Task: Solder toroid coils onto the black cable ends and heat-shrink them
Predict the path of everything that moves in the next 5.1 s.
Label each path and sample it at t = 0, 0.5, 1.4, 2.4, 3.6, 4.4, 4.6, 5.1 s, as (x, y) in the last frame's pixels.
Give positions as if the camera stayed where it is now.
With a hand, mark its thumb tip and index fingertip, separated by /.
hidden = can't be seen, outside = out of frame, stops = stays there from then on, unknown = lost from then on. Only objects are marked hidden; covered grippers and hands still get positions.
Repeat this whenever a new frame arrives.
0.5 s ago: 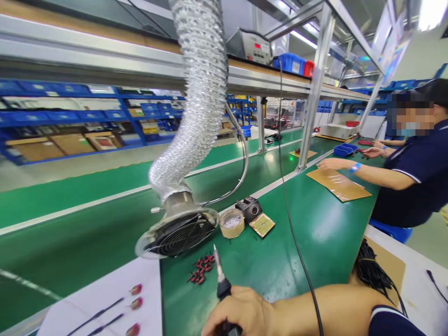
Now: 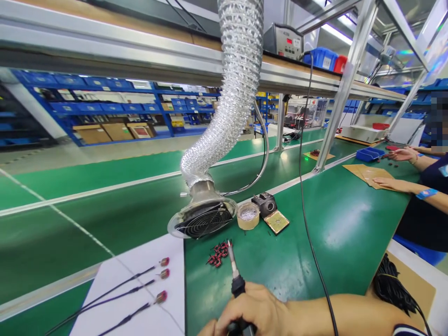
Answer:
soldering iron: (239, 294) (244, 308) (250, 309) hidden (278, 295) (270, 311) stops
right hand: outside/(211, 333) (228, 332)/(215, 328) (242, 326)/(227, 324) unknown

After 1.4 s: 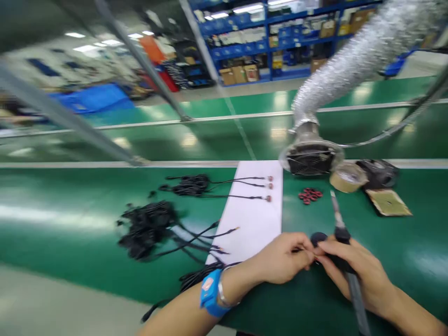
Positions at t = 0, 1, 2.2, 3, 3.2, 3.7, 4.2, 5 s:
soldering iron: (348, 261) hidden (400, 283) (390, 289) (389, 292) (395, 294) (367, 258) (337, 252)
bundled black cable: (196, 277) (189, 282) (207, 272) (208, 271) stops
left hand: (315, 257)/(315, 262) (311, 244)/(311, 246) (310, 241)/(309, 246) (311, 242)/(310, 246) (312, 241)/(310, 247) (312, 242)/(310, 247) (313, 239)/(310, 247) (313, 238)/(308, 248)

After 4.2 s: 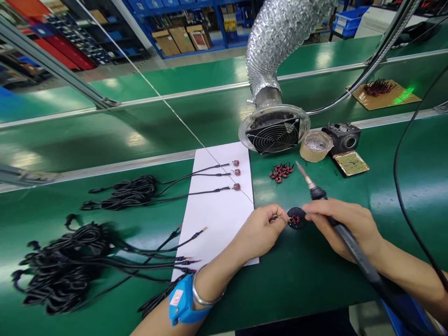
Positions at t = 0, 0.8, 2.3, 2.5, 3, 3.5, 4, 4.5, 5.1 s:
soldering iron: (337, 227) (310, 225) (369, 273) (368, 273) (369, 277) (374, 275) (343, 237) (317, 230) (323, 241)
bundled black cable: (160, 299) (160, 298) (168, 298) stops
left hand: (287, 218)/(286, 226) (287, 217)/(284, 228) (287, 221)/(286, 233) (288, 221)/(286, 233) (289, 220)/(287, 234) (289, 220)/(287, 233) (286, 217)/(285, 231) (290, 219)/(285, 238) (292, 221)/(286, 236)
right hand: (316, 215)/(304, 209) (299, 221)/(284, 209) (343, 260)/(324, 249) (342, 260)/(323, 249) (345, 264)/(325, 253) (348, 260)/(329, 247) (319, 222)/(307, 215) (299, 219)/(289, 217) (305, 225)/(292, 223)

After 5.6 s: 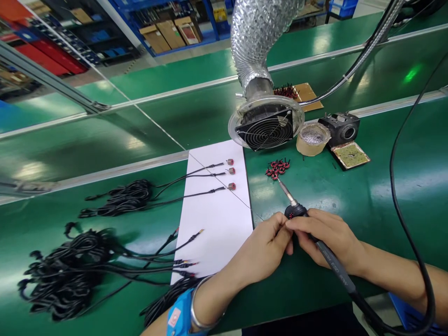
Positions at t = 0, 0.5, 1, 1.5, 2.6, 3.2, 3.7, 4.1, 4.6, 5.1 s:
soldering iron: (317, 243) (366, 236) (380, 246) (378, 250) (390, 250) (351, 183) (327, 224) (320, 220) (315, 221) (327, 216)
bundled black cable: (164, 302) (168, 297) (173, 299) (175, 298) (179, 296) (188, 286) (184, 282) (177, 284) (175, 290) (169, 299)
red toroid coil: hidden (294, 217) (295, 216) (294, 215) (294, 217) (293, 219) (293, 218) (292, 219) (293, 219) (309, 225)
left hand: (293, 223)/(291, 242) (288, 216)/(285, 230) (294, 214)/(292, 231) (294, 214)/(292, 232) (292, 217)/(289, 233) (288, 228)/(287, 238) (291, 232)/(289, 237) (289, 232)/(288, 235) (289, 234)/(290, 223) (294, 235)/(294, 229)
right hand: (303, 228)/(288, 226) (342, 226)/(335, 207) (354, 240)/(342, 229) (351, 245)/(337, 234) (360, 239)/(347, 227) (331, 168)/(325, 157) (307, 218)/(302, 215) (307, 219)/(296, 213) (301, 220)/(291, 216) (311, 230)/(303, 208)

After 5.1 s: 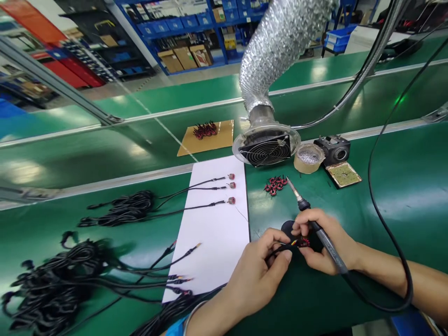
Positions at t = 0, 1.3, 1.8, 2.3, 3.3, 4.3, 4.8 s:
soldering iron: (320, 233) (324, 238) (320, 242) (325, 239) (336, 248) (326, 230) (284, 217)
bundled black cable: (162, 316) (157, 325) (154, 328) (155, 330) (152, 332) (213, 291) (49, 309)
red toroid coil: (304, 242) (314, 245) (314, 249) (316, 245) (317, 246) hidden hidden
left hand: (289, 252)/(290, 246) (290, 256)/(297, 250) (292, 256)/(295, 252) (292, 256)/(294, 258) (297, 259)/(299, 257) (200, 293)/(196, 293) (27, 320)/(44, 294)
right hand: (305, 247)/(298, 225) (306, 249)/(297, 233) (308, 256)/(294, 240) (307, 251)/(297, 232) (311, 252)/(304, 243) (321, 244)/(313, 240) (261, 216)/(251, 214)

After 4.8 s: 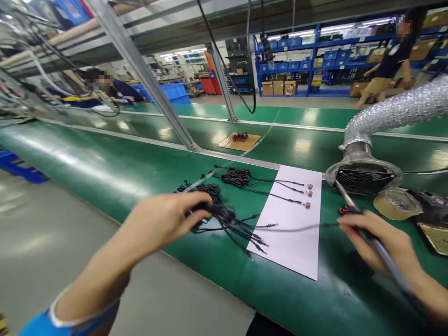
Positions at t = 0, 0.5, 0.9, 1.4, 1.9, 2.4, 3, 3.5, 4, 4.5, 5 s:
soldering iron: (374, 243) (340, 215) (321, 201) (428, 279) (420, 287) (391, 283) (399, 288) (399, 288) (394, 289) (404, 280) (398, 280)
bundled black cable: (210, 211) (228, 174) (232, 175) (238, 176) stops
red toroid coil: hidden hidden hidden hidden (335, 212) (356, 264) (367, 263) stops
left hand: (209, 210)/(211, 202) (231, 173)/(230, 168) (231, 172)/(232, 170) (313, 214)/(314, 209) (335, 217)/(334, 211) (352, 270)/(352, 267) (352, 257)/(348, 267) (356, 256)/(351, 265) (348, 256)/(349, 263) (356, 262)/(353, 261) (359, 276)/(358, 270)

